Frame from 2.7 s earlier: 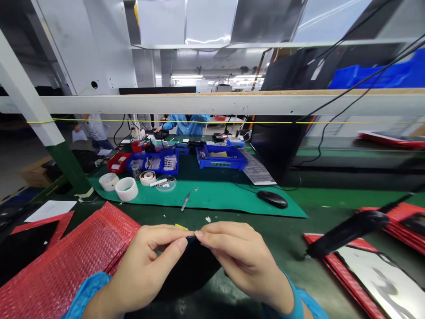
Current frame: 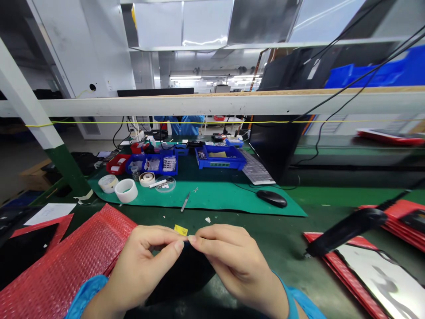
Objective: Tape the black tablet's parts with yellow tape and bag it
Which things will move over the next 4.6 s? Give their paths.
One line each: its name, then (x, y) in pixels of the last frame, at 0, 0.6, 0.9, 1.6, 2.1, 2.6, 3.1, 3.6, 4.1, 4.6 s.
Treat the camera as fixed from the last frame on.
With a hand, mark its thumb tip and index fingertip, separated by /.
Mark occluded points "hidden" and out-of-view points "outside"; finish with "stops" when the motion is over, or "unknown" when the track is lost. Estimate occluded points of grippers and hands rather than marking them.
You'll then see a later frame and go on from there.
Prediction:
black tablet: (187, 270) (186, 272) (186, 273) (185, 273) (187, 271) (192, 281) (193, 288) (201, 303) (200, 269) (189, 275)
left hand: (184, 241)/(199, 241) (181, 243)/(195, 236) (182, 242)/(196, 236) (182, 242)/(197, 245) (182, 245)/(197, 238) (186, 252)/(202, 243) (191, 262)/(212, 253) (197, 280)/(218, 270) (185, 247)/(199, 237) (183, 235)/(195, 245)
right hand: (207, 244)/(188, 244) (208, 242)/(190, 241) (208, 241)/(190, 240) (207, 244)/(188, 243) (206, 241)/(191, 241) (195, 240)/(196, 243) (196, 247)/(204, 253) (204, 260)/(211, 267) (210, 239)/(198, 239) (201, 252)/(185, 225)

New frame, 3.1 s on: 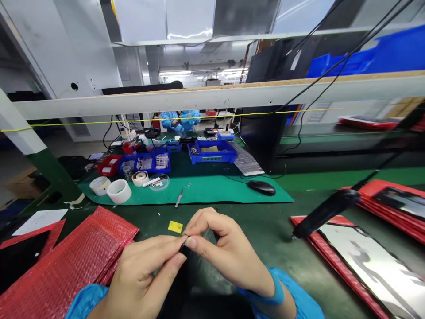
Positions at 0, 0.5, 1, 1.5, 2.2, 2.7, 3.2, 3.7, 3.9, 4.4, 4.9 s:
black tablet: (181, 279) (188, 292) (189, 260) (177, 267) (171, 258) (169, 250) stops
left hand: (180, 255)/(198, 244) (185, 271)/(203, 259) (175, 241)/(188, 230) (172, 230)/(184, 238) (172, 225)/(176, 236) (165, 220)/(169, 221) (166, 218)/(164, 230) (164, 219)/(163, 233) (161, 223)/(164, 233) (161, 225)/(164, 235) (166, 220)/(175, 228)
right hand: (184, 241)/(192, 245) (190, 252)/(199, 258) (198, 231)/(186, 233) (190, 244)/(172, 220) (186, 242)/(169, 223) (198, 233)/(176, 223) (194, 241)/(172, 229) (194, 236)/(171, 228) (194, 230)/(171, 223) (194, 230)/(171, 223) (190, 232)/(174, 225)

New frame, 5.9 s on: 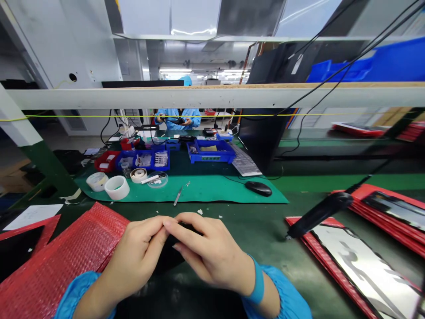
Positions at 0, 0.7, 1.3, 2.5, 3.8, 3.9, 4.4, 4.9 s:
black tablet: (167, 256) (170, 251) (166, 251) (168, 254) (165, 257) (165, 258) (172, 272) (172, 274)
small yellow tape piece: hidden hidden hidden (180, 208) (177, 231) (176, 232) (183, 248) (185, 245)
left hand: (169, 225)/(182, 228) (171, 224)/(183, 227) (167, 220)/(175, 229) (173, 239)/(182, 245) (172, 234)/(172, 252) (171, 235)/(170, 253) (180, 246)/(179, 271) (181, 243)/(184, 263)
right hand: (181, 242)/(165, 222) (186, 233)/(172, 223) (183, 234)/(172, 219) (182, 209)/(179, 200) (181, 240)/(170, 211) (180, 241)/(172, 210) (185, 254)/(175, 218) (191, 250)/(174, 220)

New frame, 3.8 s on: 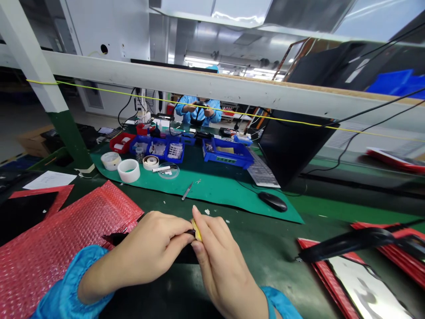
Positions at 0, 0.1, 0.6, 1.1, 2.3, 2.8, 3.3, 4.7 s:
black tablet: (178, 253) (178, 255) (187, 273) (187, 275) (189, 284) (191, 268) (191, 277) (194, 275)
small yellow tape piece: (197, 231) (196, 231) (207, 254) (209, 253) (209, 267) (224, 238) (201, 264) (209, 261)
left hand: (188, 231)/(185, 250) (187, 233)/(184, 251) (199, 247)/(194, 272) (200, 244)/(200, 266) (208, 260)/(190, 284) (204, 246)/(221, 254) (198, 254)/(197, 283) (203, 250)/(204, 277)
right hand: (198, 241)/(192, 208) (197, 241)/(195, 208) (204, 258)/(202, 219) (211, 255)/(199, 220) (210, 268)/(196, 237) (224, 248)/(218, 213) (208, 260)/(193, 234) (224, 260)/(203, 236)

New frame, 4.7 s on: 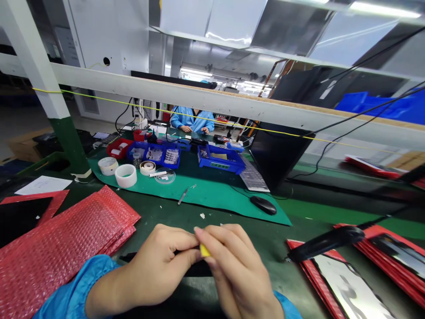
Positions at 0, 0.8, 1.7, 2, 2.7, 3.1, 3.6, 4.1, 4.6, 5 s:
black tablet: (191, 268) (185, 255) (186, 241) (183, 248) (188, 263) (165, 247) (190, 274) (189, 276) (187, 264) (192, 245)
small yellow tape piece: (205, 250) (201, 236) (218, 223) (207, 219) stops
left hand: (199, 244)/(200, 269) (193, 235)/(199, 254) (182, 220)/(193, 223) (185, 230)/(198, 231) (186, 236)/(188, 247) (193, 239)/(193, 250) (187, 241)/(184, 259) (187, 242)/(185, 259) (192, 249)/(187, 266) (187, 230)/(200, 233)
right hand: (217, 252)/(199, 231) (203, 245)/(195, 216) (223, 228)/(209, 213) (214, 221)/(206, 206) (199, 237)/(194, 242) (196, 232)/(206, 248) (199, 244)/(197, 250) (197, 244)/(196, 250) (192, 247)/(205, 254) (206, 232)/(195, 232)

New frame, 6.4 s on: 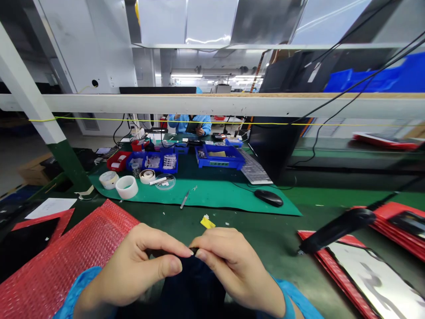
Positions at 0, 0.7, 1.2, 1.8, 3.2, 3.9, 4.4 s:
black tablet: (189, 286) (182, 278) (181, 282) (181, 285) (184, 287) (183, 289) (179, 266)
left hand: (187, 262)/(194, 257) (165, 221)/(167, 240) (179, 251)/(199, 229) (179, 256)/(198, 229) (181, 259)/(201, 232) (181, 258)/(201, 237) (178, 240)/(169, 258)
right hand: (194, 251)/(189, 257) (196, 236)/(189, 244) (200, 246)/(185, 233) (194, 255)/(176, 242) (198, 255)/(176, 243) (196, 253)/(174, 244) (198, 240)/(183, 225)

